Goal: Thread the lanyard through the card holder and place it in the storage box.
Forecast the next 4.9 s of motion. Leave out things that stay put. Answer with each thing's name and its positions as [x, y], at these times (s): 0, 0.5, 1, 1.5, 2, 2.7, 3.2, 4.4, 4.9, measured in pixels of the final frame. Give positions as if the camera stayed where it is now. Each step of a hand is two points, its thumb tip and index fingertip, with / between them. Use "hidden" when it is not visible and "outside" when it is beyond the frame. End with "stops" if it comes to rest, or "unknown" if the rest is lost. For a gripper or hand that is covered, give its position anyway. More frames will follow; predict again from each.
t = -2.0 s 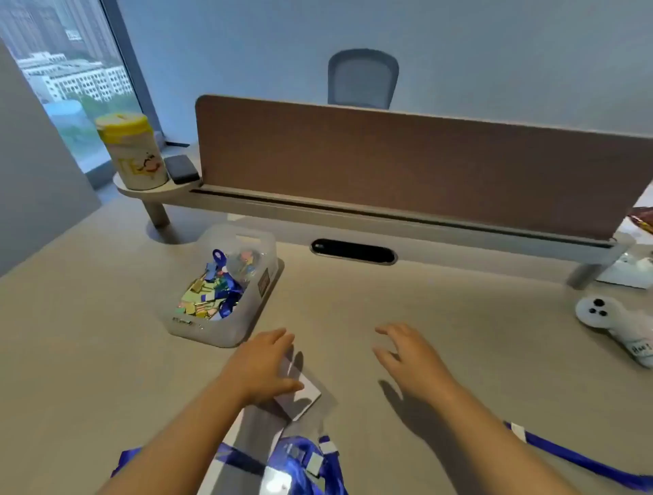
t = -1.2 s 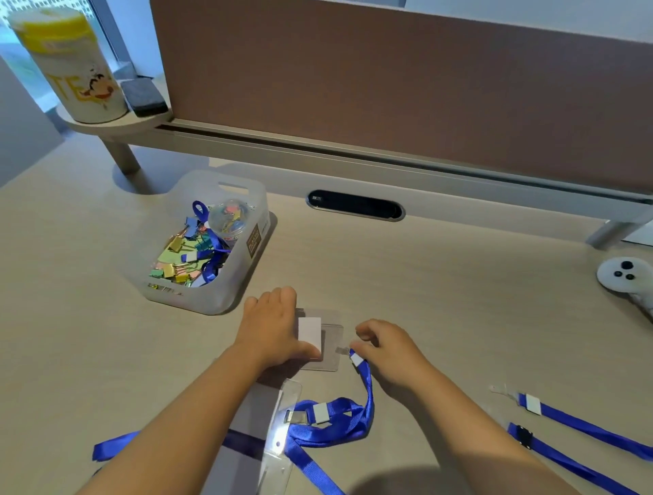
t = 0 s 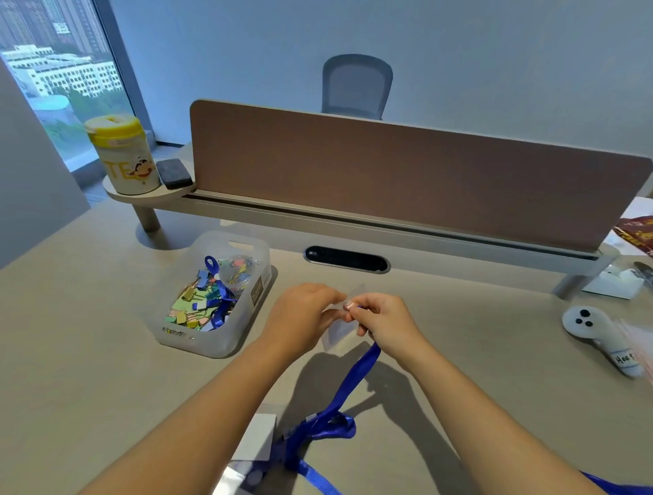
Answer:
small clear card holder: [340, 325] [338, 342] [331, 333] [346, 245] [370, 158] [357, 191] [338, 301] [346, 373] [264, 398]
blue lanyard with white clasp: [353, 381] [352, 383] [343, 379] [360, 333] [441, 282] [458, 279] [406, 354] [392, 386] [339, 435]
left hand: [347, 310]/[343, 298] [350, 294]/[345, 298] [349, 284]/[350, 277] [340, 231]/[344, 237] [360, 165]/[352, 171] [345, 187]/[339, 188] [332, 291]/[330, 293] [348, 347]/[345, 338] [268, 364]/[263, 356]
right hand: [350, 301]/[338, 308] [348, 301]/[342, 309] [350, 285]/[343, 293] [361, 212]/[356, 225] [377, 161]/[378, 178] [401, 176]/[387, 156] [378, 289]/[380, 276] [383, 375]/[393, 347] [324, 353]/[330, 365]

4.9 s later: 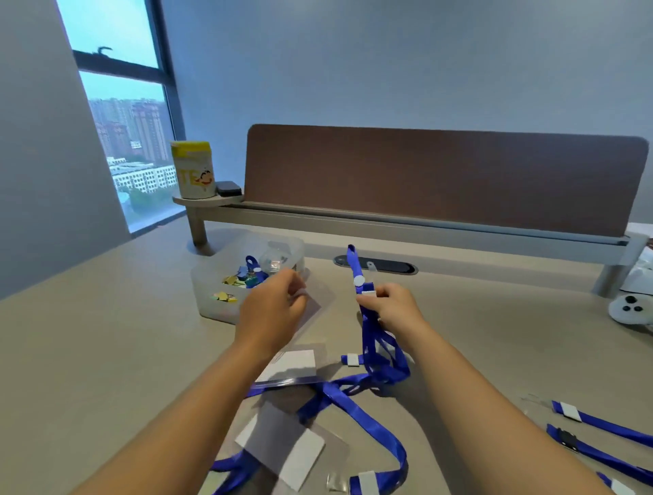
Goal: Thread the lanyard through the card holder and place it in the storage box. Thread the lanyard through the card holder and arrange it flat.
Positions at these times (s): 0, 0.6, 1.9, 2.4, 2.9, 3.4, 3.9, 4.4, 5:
small clear card holder: [303, 308] [188, 235] [503, 414] [531, 442] [513, 430] [512, 430] [514, 430] [493, 431] [486, 402]
blue lanyard with white clasp: [375, 332] [249, 255] [240, 274] stops
left hand: [306, 287]/[302, 284] [183, 232]/[180, 230] [497, 376]/[490, 368] [519, 379]/[516, 340] [506, 369]/[499, 344] [511, 376]/[519, 373] [491, 364]/[498, 349] [473, 362]/[491, 341] [483, 357]/[482, 350]
right hand: [356, 298]/[363, 305] [247, 226]/[252, 221] [550, 442]/[548, 426] [570, 427]/[568, 439] [530, 380]/[554, 413] [526, 387]/[538, 407] [517, 379]/[518, 383] [504, 353]/[504, 385] [485, 375]/[479, 376]

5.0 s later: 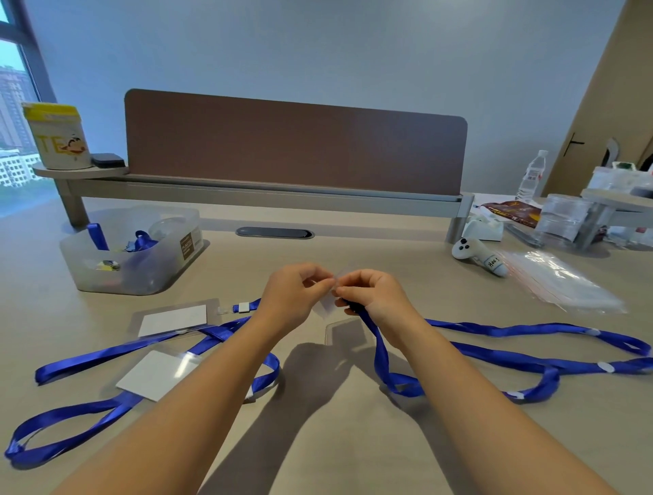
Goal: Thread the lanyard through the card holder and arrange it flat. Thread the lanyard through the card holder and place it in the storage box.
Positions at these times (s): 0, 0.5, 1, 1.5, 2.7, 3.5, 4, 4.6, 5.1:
small clear card holder: [329, 301] [325, 298] [313, 255] [284, 196] [225, 270] [227, 255] stops
blue lanyard with black buckle: [386, 369] [387, 362] [376, 315] [363, 276] [361, 313] [362, 277] [366, 258] stops
large clear card holder: [174, 319] [174, 319] [174, 319] [174, 319] [174, 319] [174, 319] [174, 319] [174, 319] [192, 316]
left hand: [332, 273]/[335, 270] [325, 271]/[327, 268] [324, 232]/[320, 223] [281, 193]/[276, 184] [269, 280]/[241, 272] [280, 276]/[271, 260] [280, 269]/[270, 252] [253, 281]/[246, 270] [209, 335]/[203, 311]
right hand: [334, 287]/[328, 286] [331, 278]/[322, 282] [322, 228]/[315, 234] [317, 218]/[316, 215] [288, 288]/[305, 270] [298, 281]/[311, 268] [319, 267]/[324, 257] [290, 272]/[295, 266] [261, 311]/[261, 311]

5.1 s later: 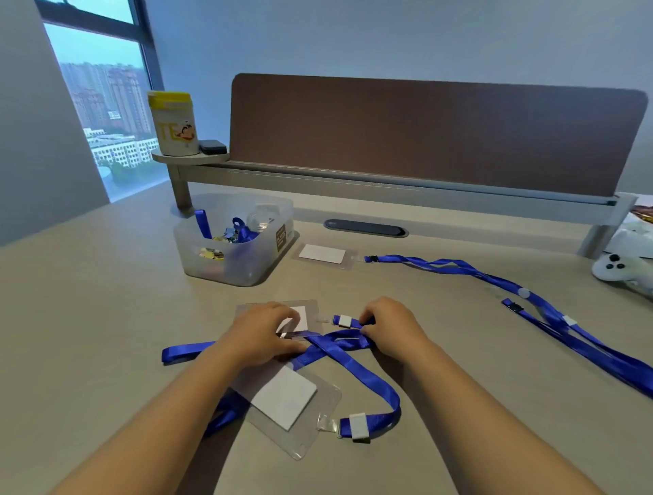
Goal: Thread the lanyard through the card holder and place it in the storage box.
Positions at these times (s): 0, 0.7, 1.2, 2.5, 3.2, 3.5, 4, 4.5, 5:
large clear card holder: [291, 318] [308, 297] [342, 281] [351, 299] [349, 273] [349, 283] [343, 290] [346, 273] [351, 251]
blue lanyard with white clasp: [342, 341] [353, 345] [368, 337] [373, 339] [367, 333] [366, 335] [363, 340] [369, 334] [372, 325]
left hand: [308, 342]/[301, 313] [303, 311]/[310, 294] [352, 287]/[346, 267] [343, 305]/[347, 294] [364, 267]/[349, 252] [359, 271]/[344, 263] [351, 277]/[351, 279] [359, 275]/[356, 255] [347, 239]/[342, 234]
right hand: [361, 322]/[358, 320] [341, 305]/[344, 301] [354, 288]/[351, 292] [374, 276]/[368, 275] [364, 263]/[354, 269] [353, 268]/[345, 271] [352, 272]/[344, 276] [364, 263]/[356, 270] [373, 242]/[374, 256]

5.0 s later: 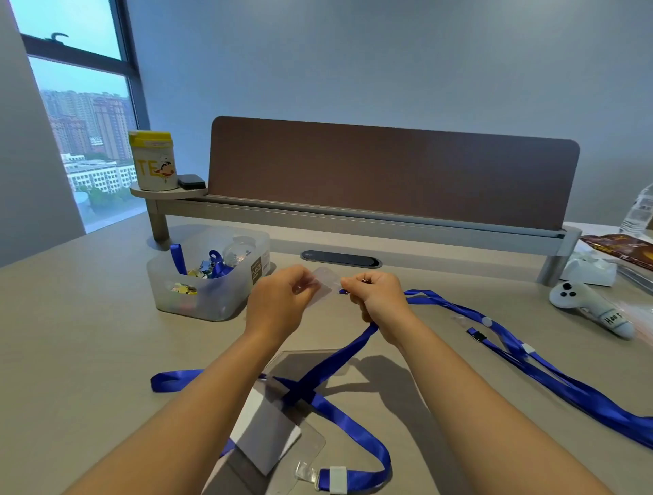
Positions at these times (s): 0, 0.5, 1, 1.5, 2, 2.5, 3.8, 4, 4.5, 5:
large clear card holder: [320, 286] [311, 274] [297, 238] [318, 314] [313, 314] [310, 308] [156, 228] [160, 238] [309, 277] [431, 305]
blue lanyard with white clasp: [339, 359] [341, 353] [345, 277] [371, 343] [352, 352] [366, 324] [218, 245] [214, 264] stops
blue lanyard with black buckle: [551, 385] [551, 385] [551, 385] [551, 385] [551, 385] [551, 385] [551, 385] [551, 385] [551, 385] outside
clear card holder with blue lanyard: [266, 434] [266, 434] [305, 388] [314, 391] [314, 391] [334, 371] hidden hidden [326, 378] [326, 378]
left hand: [315, 276]/[311, 270] [304, 259]/[299, 258] [290, 224]/[286, 229] [313, 304]/[308, 303] [310, 297]/[307, 296] [304, 291]/[300, 291] [145, 215]/[145, 218] [150, 222]/[149, 223] [301, 265]/[296, 267] [424, 285]/[418, 289]
right hand: [340, 278]/[341, 292] [337, 273]/[337, 279] [344, 148]/[336, 143] [378, 295]/[370, 287] [359, 354]/[344, 321] [355, 311]/[361, 319] [222, 213]/[229, 214] [214, 241]/[226, 223] [388, 290]/[390, 283] [477, 331]/[475, 323]

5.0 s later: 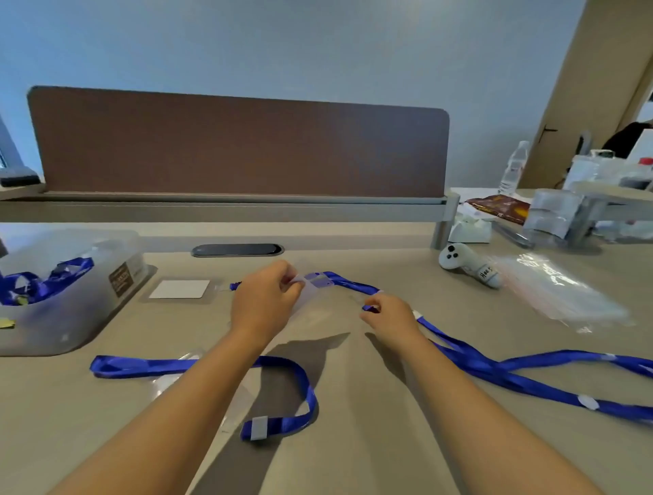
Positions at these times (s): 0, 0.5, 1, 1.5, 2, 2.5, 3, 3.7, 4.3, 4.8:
large clear card holder: [309, 292] [301, 298] [274, 318] [230, 336] [219, 340] [215, 352] [226, 304] [228, 356] [217, 321] [212, 293]
blue lanyard with black buckle: [510, 380] [505, 400] [511, 422] [450, 406] [426, 400] [424, 405] [307, 412] [291, 403] [276, 397] [272, 389]
left hand: [300, 272]/[295, 277] [295, 280]/[292, 278] [270, 277]/[272, 279] [236, 276]/[244, 265] [226, 286]/[232, 270] [229, 292]/[236, 279] [217, 298]/[230, 267] [223, 298]/[231, 290] [203, 279]/[206, 282] [208, 283]/[202, 274]
right hand: [365, 309]/[365, 300] [354, 325]/[359, 332] [323, 291]/[321, 295] [268, 286]/[269, 281] [252, 289]/[256, 285] [239, 296]/[256, 307] [246, 293]/[237, 304] [231, 309]/[220, 316] [215, 296]/[200, 305] [234, 279]/[221, 281]

